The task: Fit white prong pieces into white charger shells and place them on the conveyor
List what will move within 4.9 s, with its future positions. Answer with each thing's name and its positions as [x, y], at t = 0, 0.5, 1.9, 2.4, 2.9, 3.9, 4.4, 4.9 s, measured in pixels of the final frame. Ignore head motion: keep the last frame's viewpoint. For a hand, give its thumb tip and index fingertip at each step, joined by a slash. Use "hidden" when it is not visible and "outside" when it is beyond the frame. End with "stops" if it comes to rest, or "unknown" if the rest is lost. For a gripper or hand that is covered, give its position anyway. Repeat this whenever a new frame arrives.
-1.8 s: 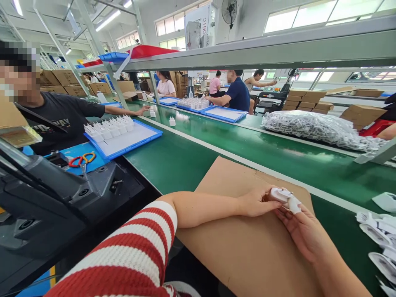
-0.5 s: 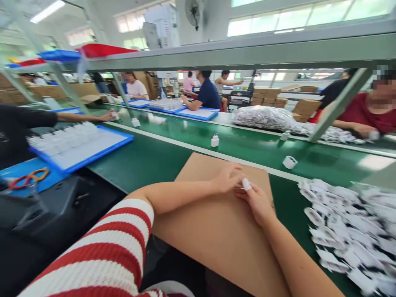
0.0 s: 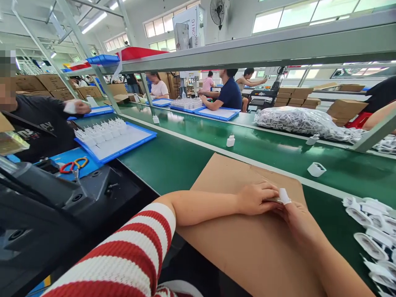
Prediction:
white charger shell: [316, 169] [316, 169] [316, 169] [316, 169] [316, 169] [316, 169] [316, 169] [247, 135]
white prong piece: hidden hidden hidden hidden hidden [291, 195] [293, 192] [300, 181]
left hand: [280, 207]/[281, 199] [276, 205]/[285, 202] [276, 200]/[280, 199] unknown
right hand: [275, 193]/[268, 201] [270, 203]/[268, 212] unknown

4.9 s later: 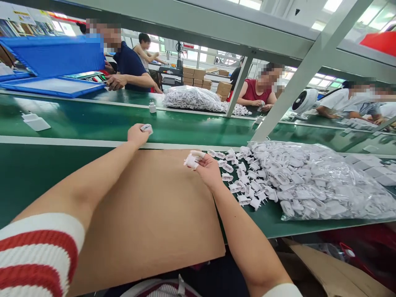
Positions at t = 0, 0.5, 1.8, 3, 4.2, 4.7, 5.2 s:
white charger shell: [146, 129] [171, 179] [169, 180] [178, 176] [168, 126] [149, 128] [149, 128]
white prong piece: [191, 162] [193, 170] [190, 177] [177, 171] [161, 123] [146, 123] [146, 123]
white charger shell: hidden hidden [231, 136] [231, 136] [231, 136] [231, 136] [198, 140]
white prong piece: hidden hidden hidden hidden hidden [201, 160] [210, 154]
left hand: [158, 135]/[154, 131] [183, 187]/[184, 175] [181, 186]/[179, 183] [183, 182]/[181, 173] [186, 131]/[175, 131] unknown
right hand: [188, 163]/[191, 154] [187, 173]/[180, 166] [183, 178]/[177, 176] [203, 156]/[209, 146] [197, 166]/[199, 158] [198, 165]/[199, 154] [205, 154]/[207, 147]

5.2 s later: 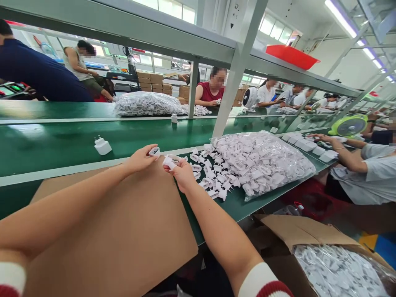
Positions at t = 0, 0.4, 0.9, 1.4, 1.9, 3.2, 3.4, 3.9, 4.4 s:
white charger shell: [154, 152] [132, 189] [129, 191] [122, 196] [116, 198] [137, 140] [135, 138] [118, 139] [118, 139]
white prong piece: [169, 163] [124, 177] [136, 190] [75, 206] [90, 203] [134, 136] [133, 135] [114, 135] [114, 135]
left hand: [159, 158]/[155, 149] [145, 196]/[141, 174] [146, 195]/[147, 186] [146, 198]/[147, 195] [147, 198]/[145, 196] [141, 145]/[132, 145] [140, 140]/[121, 127] [166, 159]/[167, 156] [165, 158]/[165, 155]
right hand: [166, 164]/[168, 157] [158, 170]/[158, 170] [163, 185]/[160, 185] [150, 189]/[139, 186] [153, 191]/[142, 193] [142, 175]/[149, 166] [141, 177]/[148, 167] [146, 182]/[145, 178] [146, 184]/[145, 180]

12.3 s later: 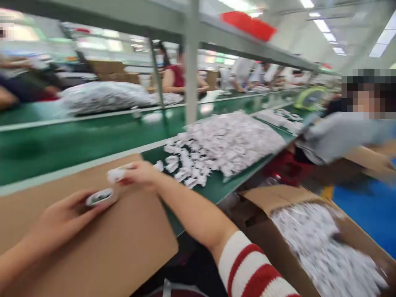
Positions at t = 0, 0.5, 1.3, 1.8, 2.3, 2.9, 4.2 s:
white charger shell: hidden outside outside outside outside [74, 177] outside
white prong piece: [115, 175] outside outside outside outside [67, 173] outside
right hand: [113, 183]/[116, 184] [86, 203]/[98, 196] [101, 207]/[88, 208] [110, 204]/[101, 212] [108, 202]/[105, 210] [151, 180]/[149, 171] [126, 194]/[128, 191]

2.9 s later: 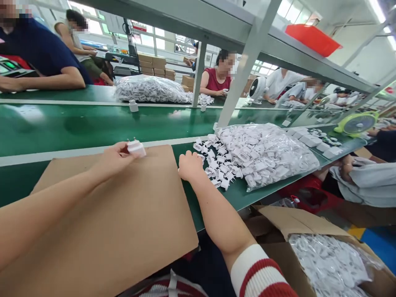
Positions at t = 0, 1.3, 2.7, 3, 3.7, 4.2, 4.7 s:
white charger shell: [138, 150] [73, 144] stops
white prong piece: [132, 146] [66, 137] stops
white charger shell: hidden [187, 130] [187, 130] [187, 130] [159, 153] [123, 184] [118, 189]
white prong piece: hidden [162, 175] [151, 178] [149, 172] [153, 163] [157, 161] [139, 178]
left hand: [144, 154]/[138, 149] [151, 155]/[153, 154] [146, 149]/[151, 147] [173, 131]/[166, 121] unknown
right hand: [181, 168]/[181, 160] [161, 175]/[161, 173] [157, 178]/[153, 177] [150, 173]/[153, 172] [151, 165]/[154, 163] [155, 164]/[157, 159] [134, 180]/[138, 174]

